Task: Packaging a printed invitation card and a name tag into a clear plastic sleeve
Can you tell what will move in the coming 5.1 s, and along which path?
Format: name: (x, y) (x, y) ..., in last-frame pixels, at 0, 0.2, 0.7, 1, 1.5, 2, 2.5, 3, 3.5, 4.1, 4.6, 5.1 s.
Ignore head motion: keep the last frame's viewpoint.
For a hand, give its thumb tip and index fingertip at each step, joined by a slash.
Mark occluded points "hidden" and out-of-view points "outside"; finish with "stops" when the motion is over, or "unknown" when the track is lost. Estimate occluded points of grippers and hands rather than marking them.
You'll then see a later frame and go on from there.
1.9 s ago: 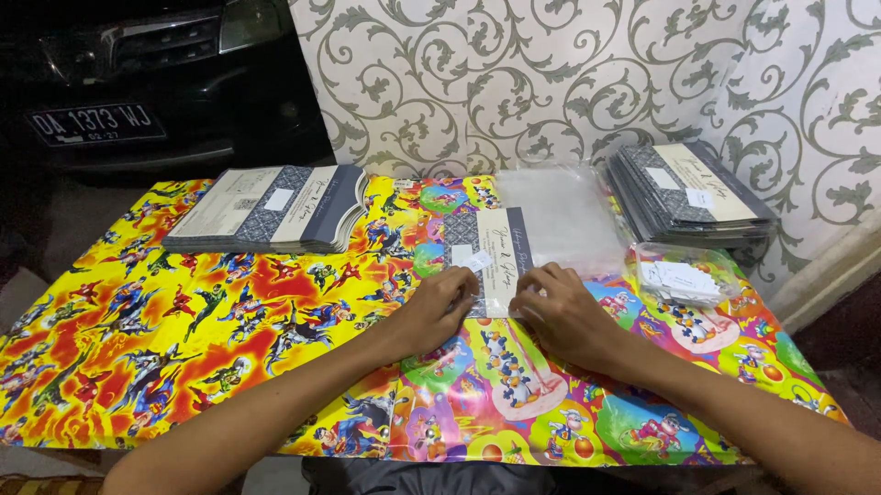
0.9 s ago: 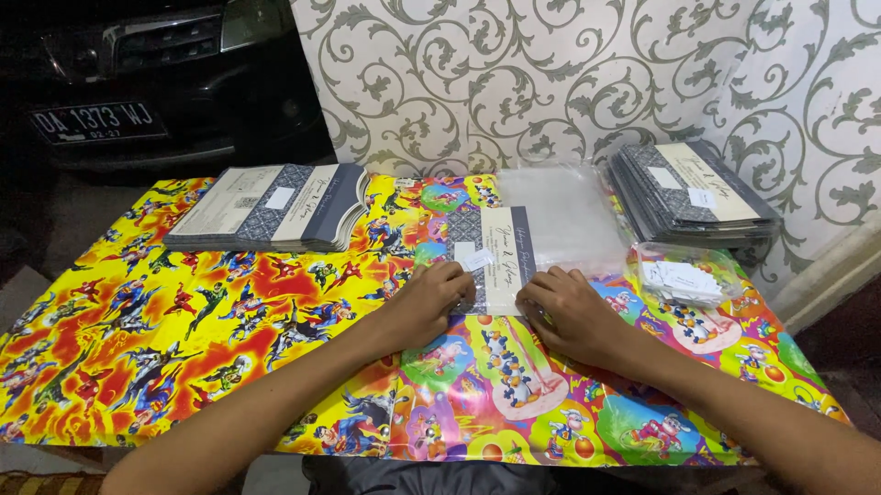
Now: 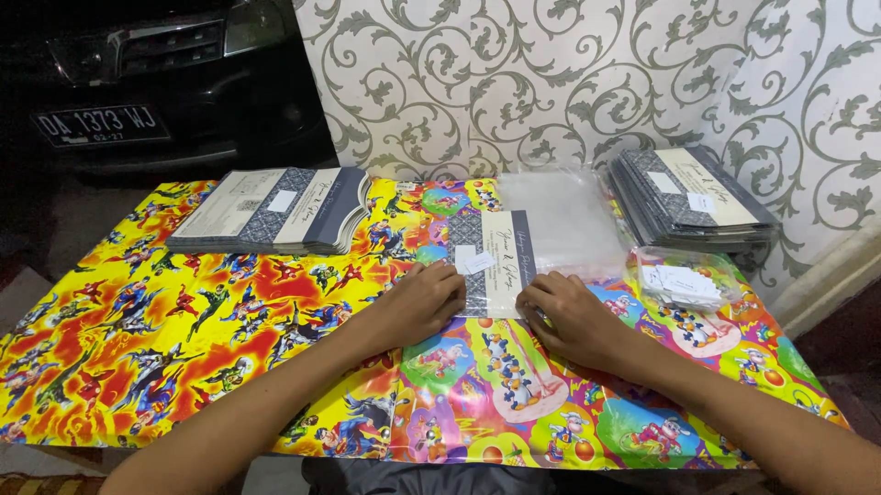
left hand: (463, 305)/(458, 302) (460, 305)/(454, 303) (461, 299)/(459, 296) (459, 305)/(451, 281) (464, 296)/(460, 290) (465, 303)/(456, 300) (455, 304)/(460, 295) (455, 303)/(451, 295) (451, 298)/(450, 292) (447, 297)/(451, 293) (444, 298)/(450, 291) (472, 300)/(474, 303)

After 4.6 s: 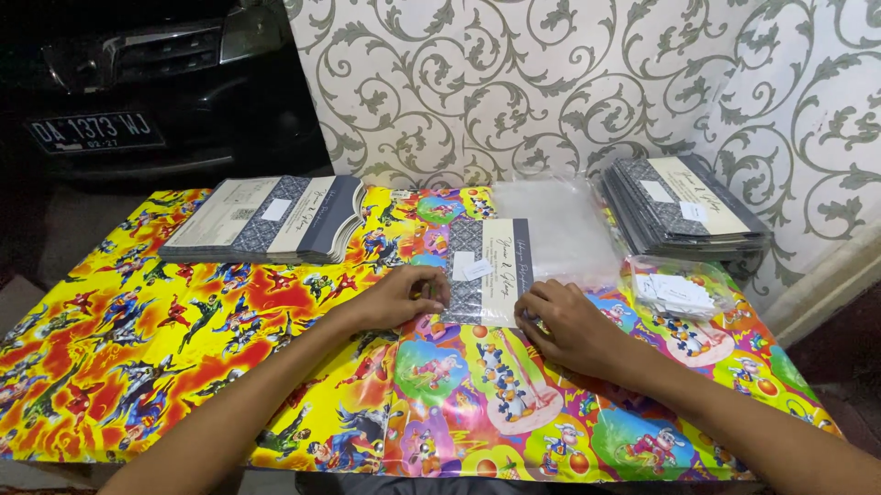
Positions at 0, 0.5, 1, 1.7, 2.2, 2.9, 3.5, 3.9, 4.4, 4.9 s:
invitation card with name tag in clear plastic sleeve: (490, 271) (491, 271) (492, 270) (492, 270) (492, 271) (492, 271) (492, 271) (491, 270) (501, 245) (486, 242)
left hand: (439, 308)/(445, 301) (467, 310)/(469, 313) (474, 322)/(477, 319) (477, 323)/(479, 320) (477, 323)/(478, 319) (474, 321)/(478, 319) (455, 300)/(442, 303) (456, 303)/(444, 306) (461, 293)/(449, 297) (458, 290)/(440, 257)
right hand: (522, 322)/(522, 315) (525, 322)/(523, 315) (505, 331)/(510, 326) (502, 333)/(509, 329) (504, 333)/(509, 331) (504, 333)/(507, 330) (525, 306)/(554, 312) (523, 306)/(550, 318) (541, 284)/(560, 260) (544, 272)/(553, 261)

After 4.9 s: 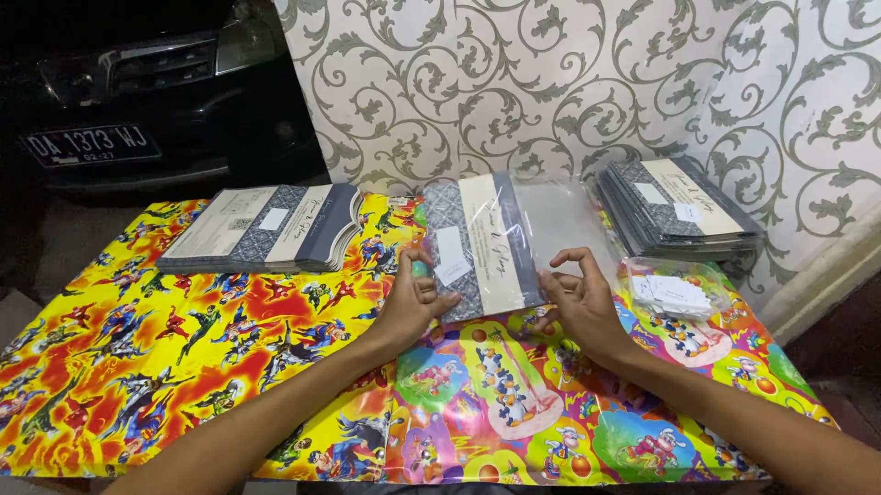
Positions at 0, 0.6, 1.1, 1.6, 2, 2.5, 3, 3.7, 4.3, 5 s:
invitation card with name tag in clear plastic sleeve: (482, 247) (494, 244) (478, 280) (476, 287) (475, 296) (469, 285) (470, 287) (484, 256) (483, 262) (486, 266)
left hand: (456, 295)/(436, 263) (455, 298)/(434, 264) (431, 252)/(447, 269) (441, 254)/(432, 280) (415, 246)/(405, 267) (395, 241)/(397, 264) (396, 245)/(405, 264) (388, 230)/(399, 261) (406, 257)/(401, 238) (416, 260)/(402, 246)
right hand: (540, 275)/(549, 264) (543, 281)/(560, 259) (537, 293)/(550, 265) (535, 291)/(543, 266) (533, 305)/(532, 275) (512, 378)/(497, 364) (505, 365)/(500, 364) (519, 339)/(516, 346) (526, 345)/(515, 347) (512, 353)/(512, 356)

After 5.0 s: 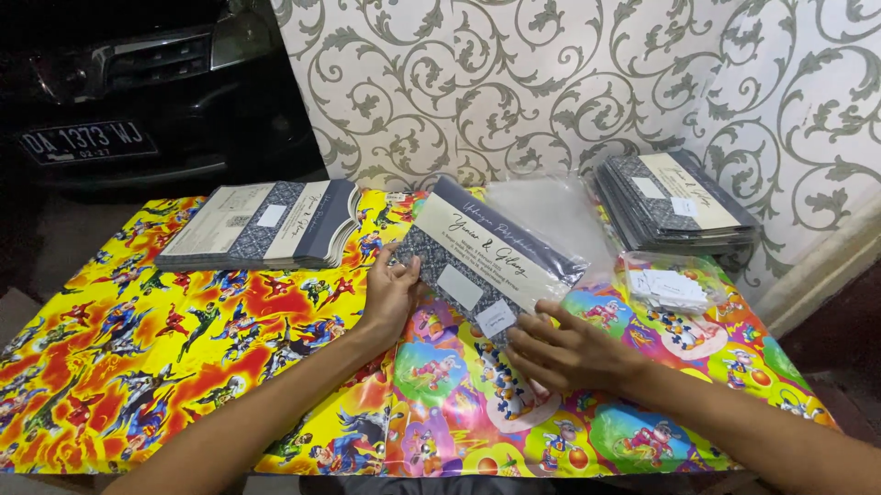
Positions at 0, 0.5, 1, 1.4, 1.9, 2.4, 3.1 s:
invitation card with name tag in clear plastic sleeve: (486, 263) (512, 232) (589, 211) (620, 182) (673, 191) stops
left hand: (416, 257)/(402, 243) (404, 243)/(404, 226) (468, 320)/(470, 306) (464, 316)/(468, 316) stops
right hand: (513, 350)/(513, 353) (538, 306)/(538, 307) (595, 248)/(593, 246) (624, 224)/(617, 228) (655, 227)/(659, 220) (648, 231)/(657, 220) (644, 231)/(656, 223)

